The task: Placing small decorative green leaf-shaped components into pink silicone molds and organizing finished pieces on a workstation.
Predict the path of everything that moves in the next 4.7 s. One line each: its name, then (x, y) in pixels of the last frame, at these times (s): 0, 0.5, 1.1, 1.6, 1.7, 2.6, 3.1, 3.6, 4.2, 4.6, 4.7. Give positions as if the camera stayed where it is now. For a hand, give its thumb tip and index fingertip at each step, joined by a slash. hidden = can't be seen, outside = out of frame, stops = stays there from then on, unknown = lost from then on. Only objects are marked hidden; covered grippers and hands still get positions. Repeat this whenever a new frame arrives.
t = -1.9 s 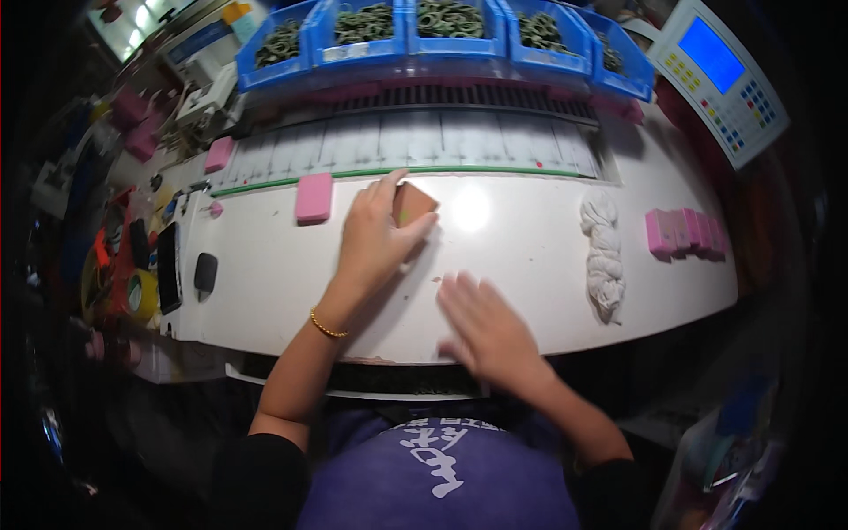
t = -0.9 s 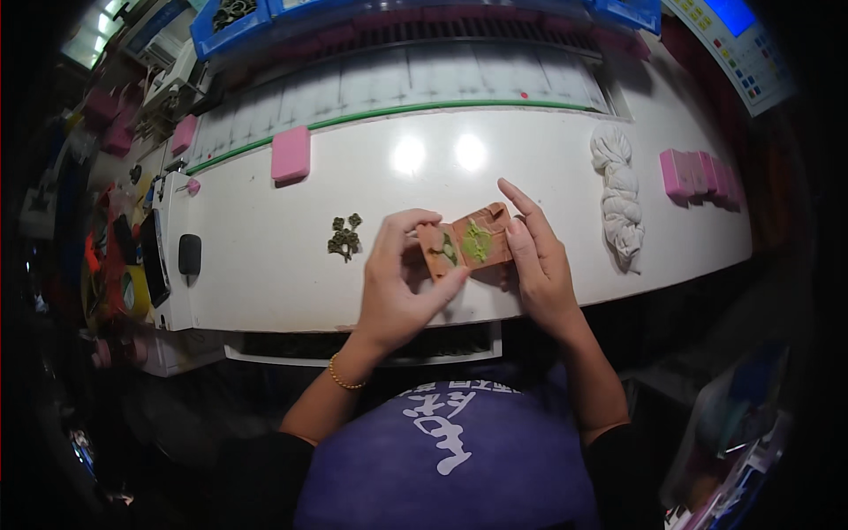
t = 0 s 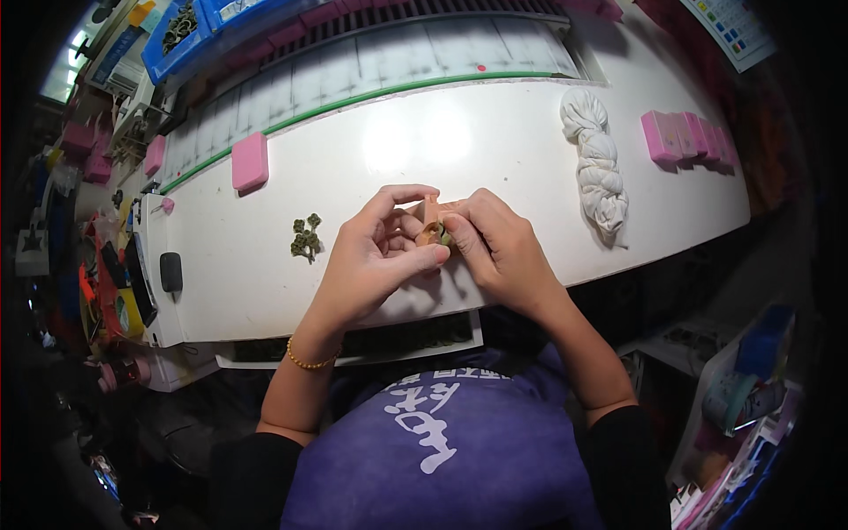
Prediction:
orange silicone mold: (439, 223) (405, 234) (410, 215) (406, 229) (409, 254) (405, 239) (428, 241) (375, 221) (250, 87) (241, 89) (241, 89)
knotted white cloth pouch: (596, 166) (596, 166) (596, 166) (566, 148) (415, 192) (616, 182) stops
green leaf sprig: (440, 235) (434, 229) (471, 189) (496, 164) (496, 164) (496, 164) (496, 164) (503, 168) (505, 161) (401, 230) (405, 225)
left hand: (445, 252)/(434, 196) (374, 226)/(377, 182) (445, 252)/(364, 161) (434, 275)/(373, 160) (437, 275)/(372, 155) (435, 270)/(370, 153) (422, 253)/(415, 225) (411, 245)/(401, 201) (290, 106)/(264, 101) (418, 247)/(431, 233) (415, 246)/(430, 234)
right hand: (447, 226)/(453, 222) (453, 217)/(460, 231) (503, 183)/(487, 205) (565, 164)/(564, 117) (472, 226)/(443, 179) (529, 266)/(523, 191) (445, 251)/(447, 214) (519, 175)/(522, 168) (517, 184)/(524, 191) (422, 252)/(429, 247) (422, 259)/(428, 250)

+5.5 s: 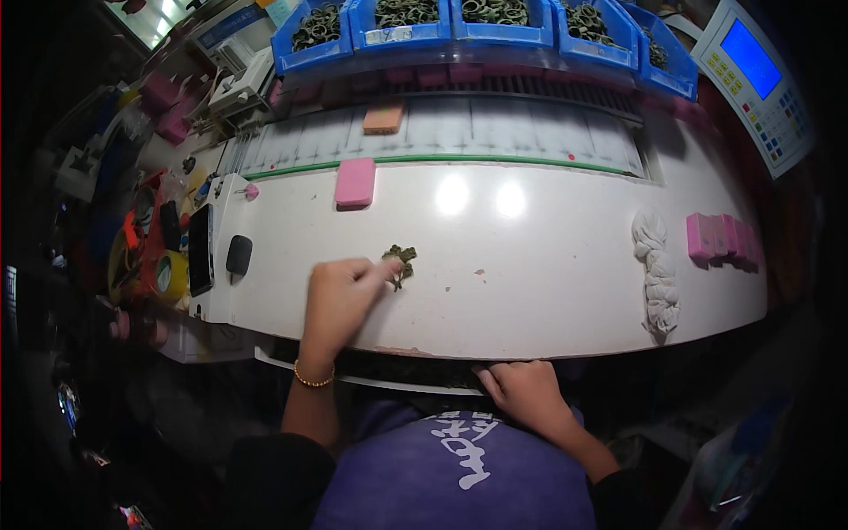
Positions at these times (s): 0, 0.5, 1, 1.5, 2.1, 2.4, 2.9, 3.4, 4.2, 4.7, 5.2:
thin pink silicone mold: (355, 182) (374, 181) (517, 298) (518, 297) (516, 284) (534, 279) (509, 264) (511, 261) (502, 280) (520, 258) (504, 267)
knotted white cloth pouch: (657, 272) (657, 272) (657, 272) (657, 272) (657, 272) (657, 272) (657, 272) (657, 272) (525, 236) (636, 240) (636, 240)
green leaf sprig: hidden hidden hidden (539, 297) (535, 280) (542, 278) (552, 276) (575, 250) (575, 241) stops
left hand: (392, 264)/(383, 284) (395, 185)/(366, 173) (511, 325)/(511, 283) (512, 321)/(504, 272) (506, 299)/(509, 254) (535, 309)/(537, 265) (481, 254)/(472, 219) (514, 305)/(486, 206) (516, 310)/(472, 201) (497, 275)/(478, 209) (503, 286)/(495, 271)
right hand: (479, 376)/(494, 379) (512, 342)/(509, 343) (510, 316)/(520, 266) (543, 297)/(538, 263) (537, 297)/(537, 274) (539, 289)/(540, 286) (541, 282)/(537, 295) (592, 256)/(593, 244) (524, 268)/(514, 238) (520, 304)/(535, 251) (548, 279)/(555, 257)

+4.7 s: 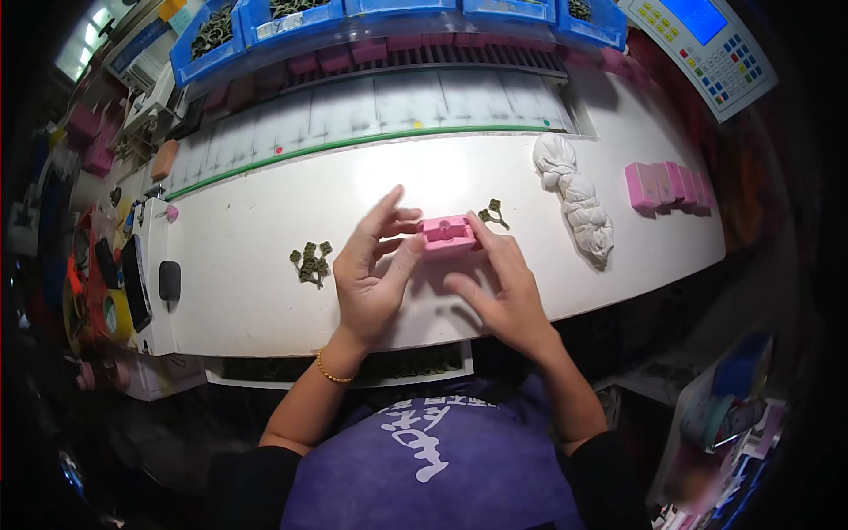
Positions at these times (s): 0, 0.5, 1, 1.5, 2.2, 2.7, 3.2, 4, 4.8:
thin pink silicone mold: (447, 233) (430, 245) (342, 172) (229, 134) stops
green leaf sprig: (493, 213) (493, 213) (497, 217) (472, 224) (391, 281) (408, 288) hidden hidden hidden
bunch of green leaf pieces: (311, 264) (311, 264) (311, 264) (311, 264) (311, 264) (311, 264) (311, 264) hidden (237, 29)
left hand: (425, 255)/(395, 187) (433, 266)/(421, 251) (349, 191)/(325, 168) (278, 172)/(261, 156) (413, 283)/(423, 285) (422, 291)/(429, 296) (315, 283)/(316, 314) (344, 353)/(355, 343) (224, 10)/outside
right hand: (456, 282)/(464, 223) (482, 252)/(487, 227) (522, 221)/(528, 227) (501, 244)/(506, 250) (423, 301)/(428, 291) (438, 320)/(431, 351) (429, 357)/(454, 366) (334, 399)/(326, 386) (426, 279)/(423, 270)

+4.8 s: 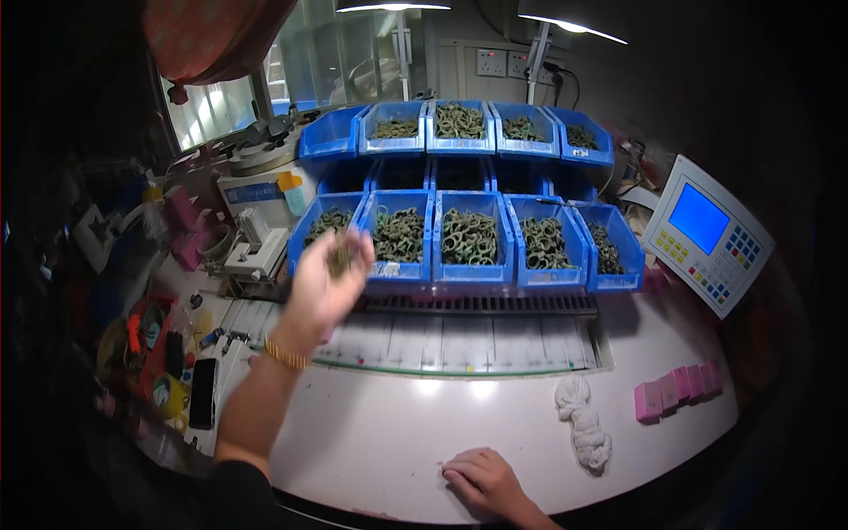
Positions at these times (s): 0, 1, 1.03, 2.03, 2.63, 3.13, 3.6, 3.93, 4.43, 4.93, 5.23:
knotted white cloth pouch: (583, 423) (585, 421) (591, 422) (553, 409) (595, 406) (601, 405) stops
row of labeled pink molds: (673, 391) (673, 391) (673, 391) (472, 413) (398, 409) stops
thick pink silicone mold: (712, 378) (712, 378) (712, 378) (534, 425) (490, 420) stops
row of pink molds: hidden (644, 280) (644, 280) (644, 280) (644, 280) (644, 280) (644, 280) (644, 280) (621, 280) (671, 366) (676, 382)
left hand: (333, 229)/(352, 228) (505, 378)/(510, 370) (521, 385)/(525, 373) (417, 439)/(413, 381) (354, 310)/(340, 281) (348, 298)/(334, 276) (342, 291)/(346, 274) (537, 324)/(535, 287) (607, 300)/(603, 264) (662, 399)/(654, 351) (636, 447)/(648, 402)
right hand: (451, 478)/(451, 471) (593, 433)/(610, 413) (602, 431)/(621, 412) (541, 428)/(561, 416) (568, 406)/(583, 383) (567, 403)/(580, 384) (634, 376)/(644, 363) (663, 300)/(670, 293) (643, 266)/(647, 258) (687, 356)/(688, 347) (656, 373)/(662, 354)

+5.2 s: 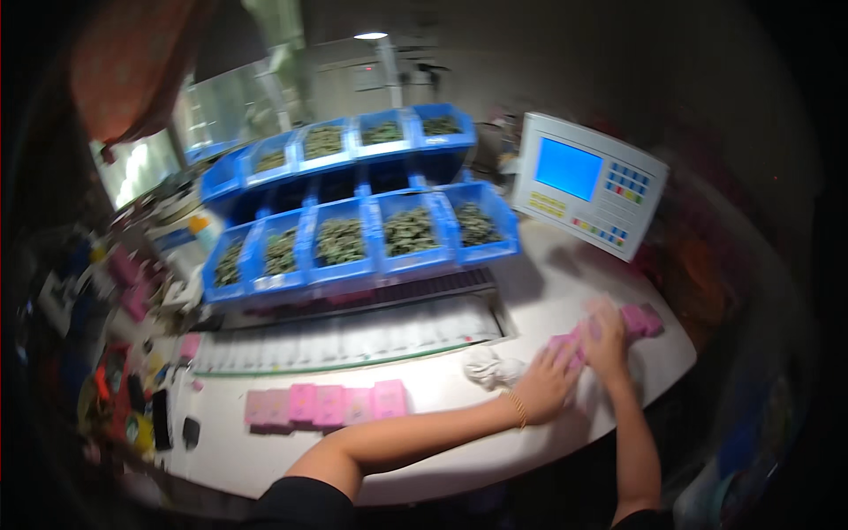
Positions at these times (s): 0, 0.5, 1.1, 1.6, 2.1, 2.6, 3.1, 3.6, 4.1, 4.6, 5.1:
thick pink silicone mold: (390, 400) (390, 400) (404, 400) (361, 451) (360, 459) (365, 459) (368, 461) (360, 459) (358, 458) (365, 464) (357, 456)
left hand: (572, 408)/(572, 360) outside/(418, 504) (378, 522)/(387, 513) (383, 471)/(361, 434) (382, 474)/(355, 439) (385, 476)/(360, 441) (391, 479)/(367, 442) (383, 476)/(360, 441) (381, 478)/(351, 431) (393, 483)/(365, 445) (340, 461)/(331, 426)
right hand: (574, 330)/(577, 309) (473, 390)/(474, 365) (389, 420)/(408, 369) (388, 483)/(377, 445) (313, 504)/(311, 497) outside/(333, 529) outside outside outside (403, 490)/(403, 452) (370, 476)/(372, 428)

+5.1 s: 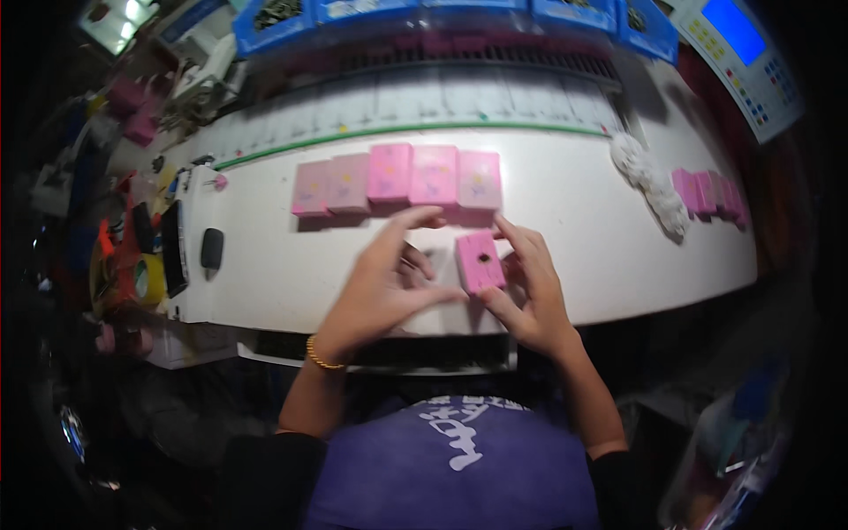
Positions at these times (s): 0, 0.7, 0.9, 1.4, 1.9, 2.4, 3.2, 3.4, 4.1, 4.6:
thick pink silicone mold: (480, 262) (482, 280) (482, 278) (482, 267) (477, 261) (477, 263) (503, 281) (508, 282) (505, 283) (486, 273)
left hand: (436, 269)/(428, 212) (286, 62)/(272, 55) (277, 61)/(268, 59) (334, 201)/(333, 145) (488, 288)/(473, 233) (495, 291)/(478, 234) (487, 307)/(502, 247) (488, 307)/(504, 247) (485, 307)/(497, 249) (498, 298)/(486, 253)
right hand: (478, 293)/(496, 219) (482, 310)/(485, 265) (480, 309)/(483, 264) (479, 300)/(508, 229) (496, 287)/(499, 222) (493, 276)/(482, 231) (522, 273)/(506, 245) (520, 266)/(508, 247) (523, 269)/(504, 243) (511, 277)/(519, 239)

